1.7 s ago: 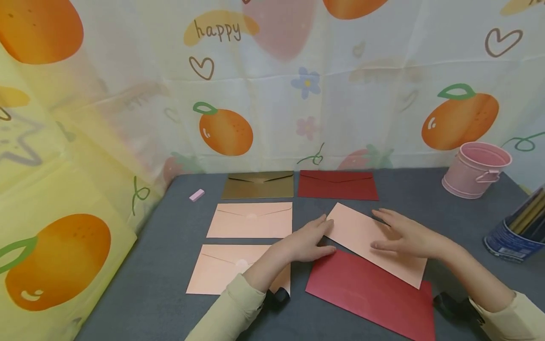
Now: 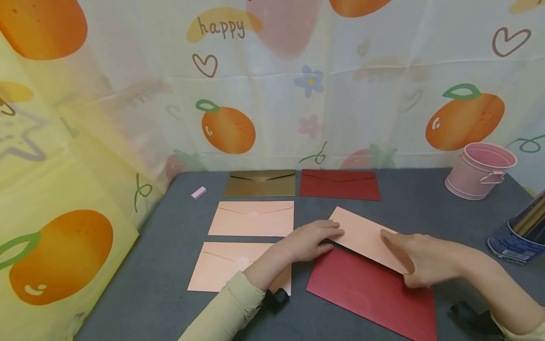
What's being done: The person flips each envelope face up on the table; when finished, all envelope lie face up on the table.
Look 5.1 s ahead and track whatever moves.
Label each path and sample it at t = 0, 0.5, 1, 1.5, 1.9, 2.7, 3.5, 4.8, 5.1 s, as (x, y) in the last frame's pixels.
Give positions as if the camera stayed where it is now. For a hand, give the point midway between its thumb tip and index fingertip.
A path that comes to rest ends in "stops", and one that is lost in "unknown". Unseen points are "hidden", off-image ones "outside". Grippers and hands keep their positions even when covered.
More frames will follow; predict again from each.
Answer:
pale pink envelope: (376, 243) (375, 242) (373, 241) (369, 236) (362, 235) (362, 230) (346, 213) (345, 218) (345, 218)
left hand: (333, 239) (333, 236) (329, 234) (322, 226) (316, 223) (304, 235) (295, 215) (298, 229) (298, 233)
right hand: (384, 254) (384, 256) (388, 254) (394, 242) (392, 235) (395, 245) (381, 221) (379, 227) (379, 228)

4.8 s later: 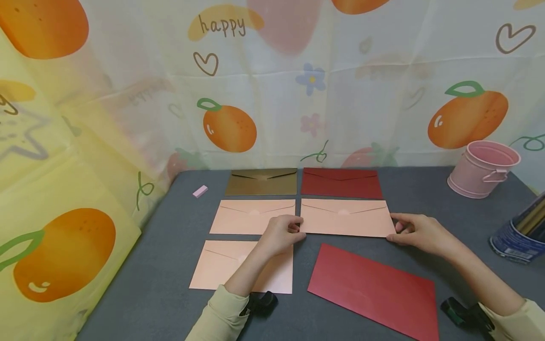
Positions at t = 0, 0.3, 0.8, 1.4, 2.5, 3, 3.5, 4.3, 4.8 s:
large crimson envelope: (374, 290) (374, 290) (374, 290) (374, 290) (374, 291) (374, 290) (378, 282) (378, 265) (366, 269)
left hand: (299, 227) (299, 232) (303, 229) (334, 270) (326, 281) (326, 286) (328, 282) (324, 254) (318, 241)
right hand: (381, 226) (381, 226) (382, 228) (385, 265) (388, 300) (387, 300) (394, 293) (412, 276) (403, 261)

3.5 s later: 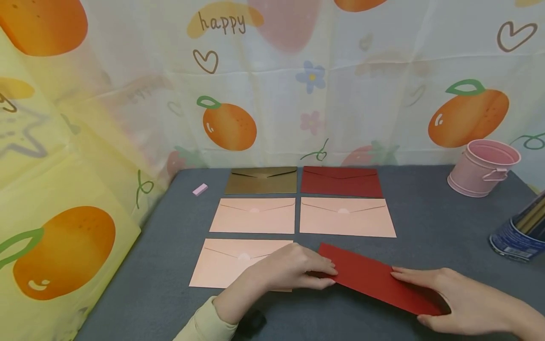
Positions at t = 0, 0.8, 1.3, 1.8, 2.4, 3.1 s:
large crimson envelope: (378, 280) (378, 264) (366, 267) (358, 268) (357, 271) (358, 273)
left hand: (328, 280) (324, 253) (318, 240) (310, 238) (307, 244) (308, 250)
right hand: (393, 291) (412, 274) (403, 260) (391, 250) (385, 251) (385, 253)

